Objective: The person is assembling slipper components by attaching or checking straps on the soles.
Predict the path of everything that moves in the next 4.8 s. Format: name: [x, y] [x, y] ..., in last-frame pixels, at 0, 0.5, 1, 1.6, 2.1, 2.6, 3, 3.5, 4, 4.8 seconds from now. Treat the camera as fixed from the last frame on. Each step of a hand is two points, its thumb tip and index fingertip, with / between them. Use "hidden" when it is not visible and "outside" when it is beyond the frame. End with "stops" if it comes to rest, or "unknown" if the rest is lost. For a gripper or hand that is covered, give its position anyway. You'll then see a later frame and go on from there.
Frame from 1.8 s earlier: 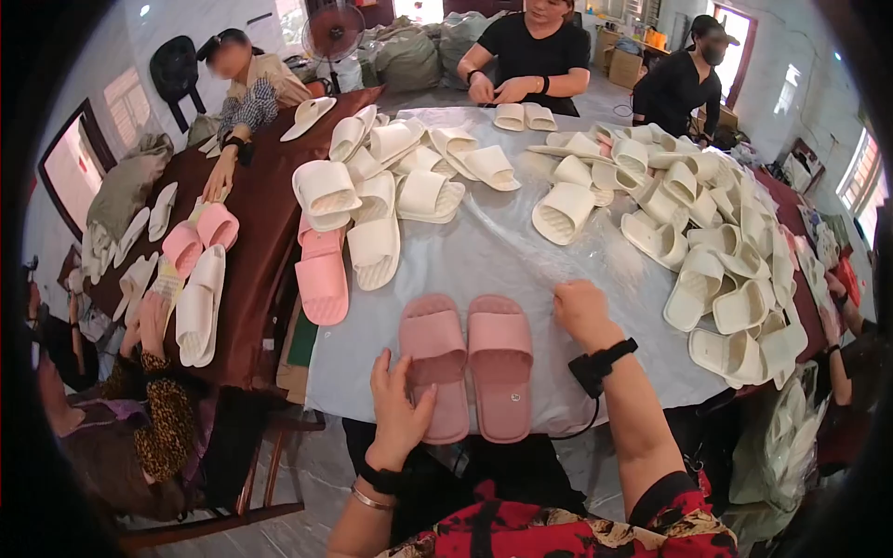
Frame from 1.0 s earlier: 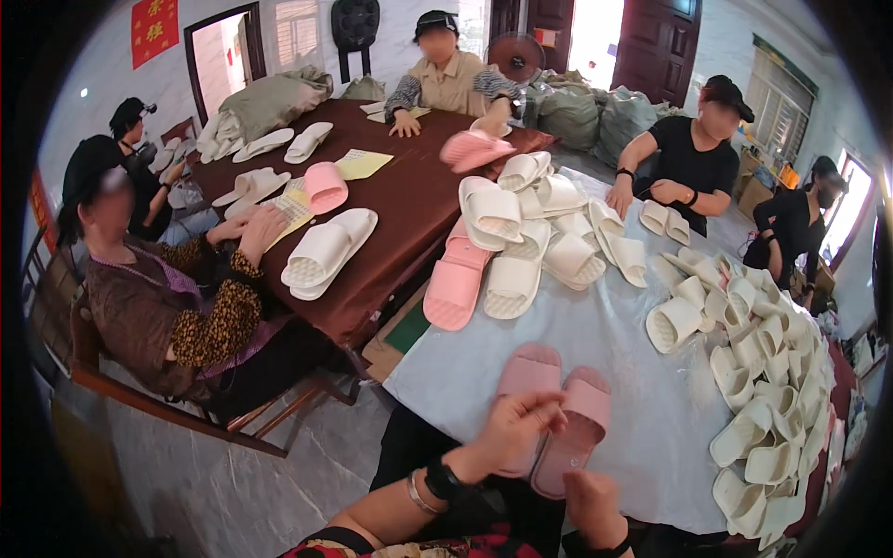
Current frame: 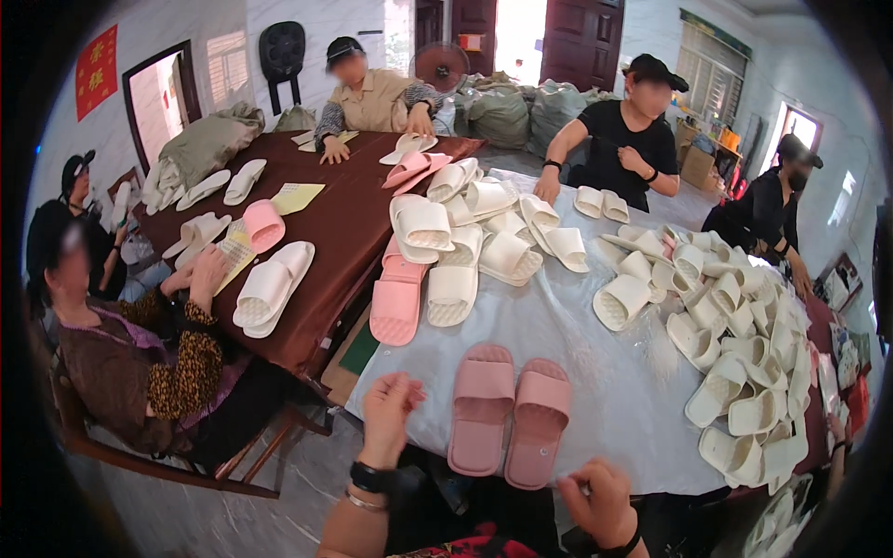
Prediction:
mauve slipper: [481, 409] [481, 409] [481, 409] [489, 421] [485, 414] [480, 416] [475, 409] [477, 409] [477, 404] [499, 458]
thin clear plastic tie: [537, 478] [538, 452] [526, 439] [491, 416] hidden hidden hidden hidden hidden [559, 426]
left hand: [403, 377]/[409, 378] [524, 438]/[530, 436] [480, 356]/[482, 333] [476, 384]/[465, 395] [469, 387]/[466, 398] [464, 386]/[460, 402] [453, 380]/[454, 393] [454, 381]/[454, 391] [455, 381]/[456, 394] [487, 330]/[486, 324]
right hand: [561, 485]/[574, 483] [542, 464]/[548, 457] [540, 460]/[547, 458] [500, 424]/[501, 425] [485, 428]/[487, 421] [492, 420]/[491, 414] [474, 427]/[482, 419] [484, 433]/[486, 425] [488, 429]/[495, 421] [570, 439]/[569, 428]

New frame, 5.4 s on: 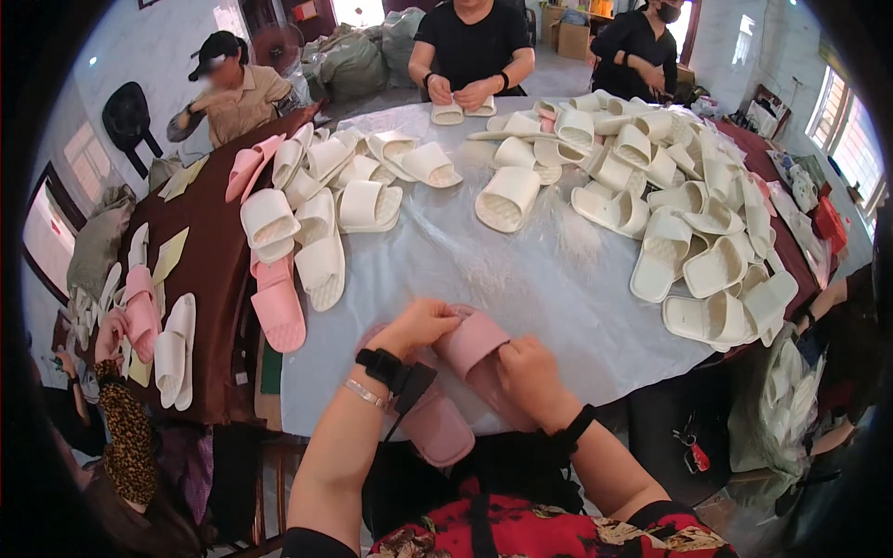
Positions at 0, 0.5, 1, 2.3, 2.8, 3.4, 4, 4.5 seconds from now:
mauve slipper: [484, 361] [492, 365] [491, 366] [481, 363] [478, 361] [487, 361] [488, 363] [462, 345]
thin clear plastic tie: hidden hidden hidden hidden hidden hidden [474, 326] [443, 325]
left hand: [460, 320]/[460, 325] [469, 327]/[468, 334] [469, 331]/[473, 341] [461, 330]/[467, 336] [453, 330]/[457, 338] [460, 327]/[467, 331] [439, 306]/[453, 310] [423, 320]/[438, 317]
right hand: [499, 362]/[501, 357] [506, 377]/[507, 372] [484, 385]/[479, 367] [478, 390]/[471, 375] [469, 387]/[467, 371] [468, 382]/[462, 361] [510, 362]/[509, 343] [455, 337]/[454, 318]

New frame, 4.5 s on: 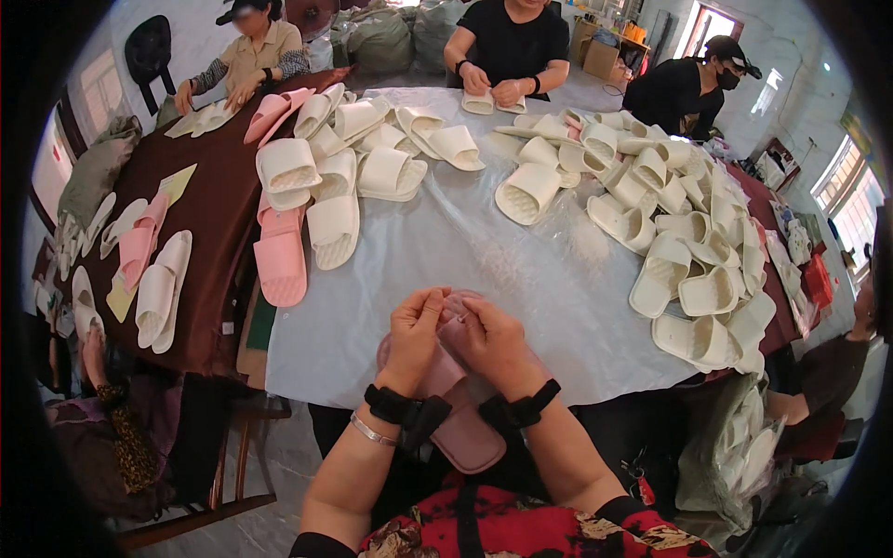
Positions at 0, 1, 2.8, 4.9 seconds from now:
thin clear plastic tie: [455, 301] [448, 324] [442, 329] [457, 338]
left hand: [437, 293]/[451, 293] [442, 333]/[440, 328] [443, 339]/[443, 334] [446, 343]/[444, 338]
right hand: [465, 315]/[466, 297] [458, 329]/[459, 317] [461, 334]/[456, 322] [471, 341]/[472, 335]

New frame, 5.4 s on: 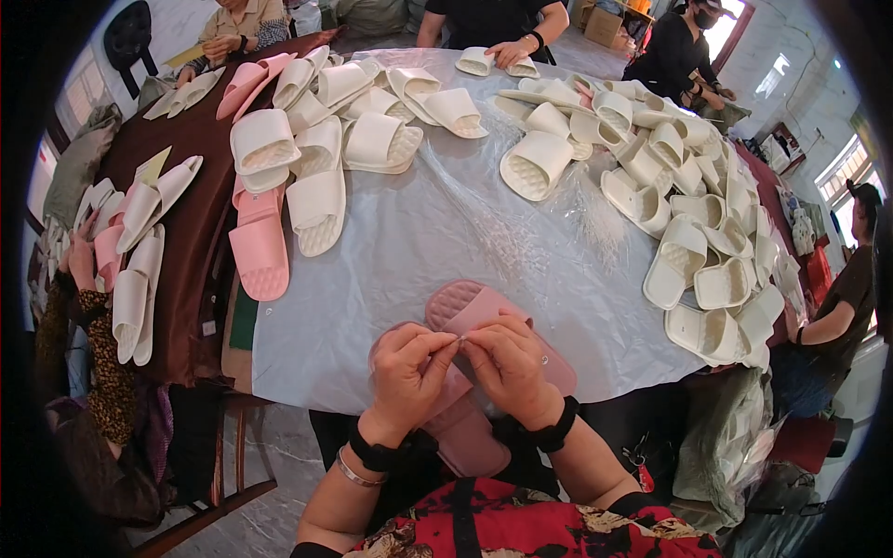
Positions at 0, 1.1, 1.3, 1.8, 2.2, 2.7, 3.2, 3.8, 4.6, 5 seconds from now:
mauve slipper: [455, 416] [455, 416] [455, 416] [454, 416] [465, 388] [718, 224] stops
mauve slipper: [497, 324] [497, 324] [497, 324] [494, 334] [510, 331] [697, 182] stops
bright pink slipper: [260, 254] [260, 254] [260, 254] [260, 254] [260, 254] [260, 254] [273, 236] [443, 358] [469, 363] [462, 356]
bright pink slipper: [258, 204] [258, 204] [258, 204] [258, 204] [258, 204] [258, 204] [258, 204] [258, 204] [265, 231] [299, 324]
left hand: [454, 345]/[452, 339] [444, 343]/[445, 339] [445, 341]/[444, 338] [431, 334]/[432, 321] [381, 321]/[381, 307] [245, 273]/[234, 268] [287, 254]/[255, 235] [470, 427]/[483, 406] [286, 285]/[243, 251] [308, 393]/[268, 332]
right hand: [470, 346]/[471, 337] [465, 347]/[458, 334] [463, 352]/[457, 339] [493, 389]/[511, 352] [495, 372]/[504, 361] [652, 256]/[658, 252] [507, 363]/[512, 357] [486, 379]/[491, 336] [539, 367]/[531, 340] [467, 391]/[459, 365]

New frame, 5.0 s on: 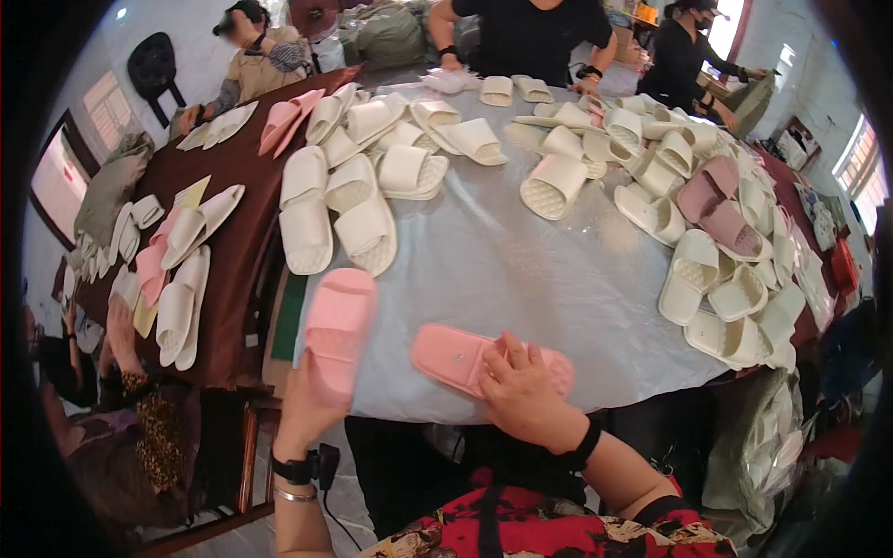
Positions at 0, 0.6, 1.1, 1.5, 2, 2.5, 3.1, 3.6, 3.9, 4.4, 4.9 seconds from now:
bright pink slipper: [488, 364] [508, 383] [514, 404] [490, 358] [501, 347] stops
bright pink slipper: [339, 335] [408, 344] [429, 344] [426, 351] [429, 344] [425, 341] [429, 341] [429, 347] [429, 347] [429, 347] [450, 371]
thin clear plastic tie: hidden hidden hidden hidden hidden hidden [598, 250] [485, 393] [479, 397] [470, 370] [471, 363]
left hand: [344, 402]/[308, 345] [414, 393]/[387, 342] [431, 354]/[405, 301] [430, 358]/[392, 314] [423, 355]/[387, 311] [417, 353]/[383, 310] [425, 353]/[390, 312] [477, 404]/[459, 362] [469, 400]/[478, 386] [444, 367]/[440, 358] [419, 306]/[420, 298]
right hand: [494, 400]/[487, 375] [524, 394]/[513, 375] [534, 387]/[524, 362] [496, 334]/[495, 303] [517, 297]/[515, 298] [513, 293]/[515, 293] [601, 268]/[603, 268] [497, 406]/[516, 410] [478, 428]/[496, 424] [501, 397]/[505, 393] [481, 373]/[489, 377]

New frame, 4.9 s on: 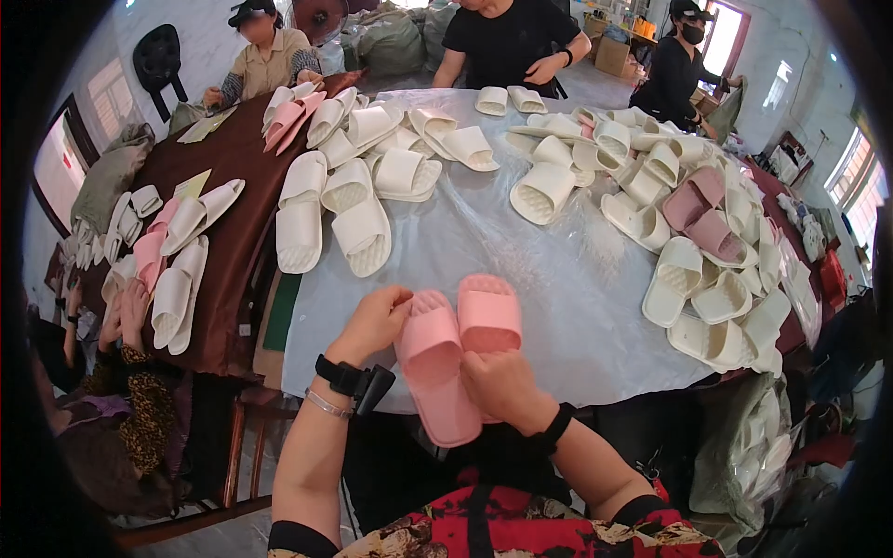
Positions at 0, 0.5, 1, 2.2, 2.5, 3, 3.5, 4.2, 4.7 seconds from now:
bright pink slipper: [490, 335] [490, 335] [490, 335] [490, 335] [496, 336] [507, 336] [510, 343] [489, 337] [489, 337]
thin clear plastic tie: [458, 359] hidden hidden [481, 360] [485, 351] [492, 335] [499, 320] [464, 305] [470, 307]
left hand: [408, 303]/[410, 296] [433, 329]/[433, 334] [411, 315]/[411, 312] [458, 253]/[454, 253] [476, 280]/[468, 274] [497, 307]/[487, 310] [480, 293]/[479, 292] [450, 295]/[457, 287] [467, 305]/[470, 305]
right hand: [467, 368]/[475, 372] [456, 366]/[462, 366] [496, 358]/[499, 358] [502, 384]/[508, 378] [495, 377]/[498, 351] [478, 376]/[487, 343] [514, 360]/[516, 337] [479, 321]/[477, 310] [476, 323]/[476, 308]

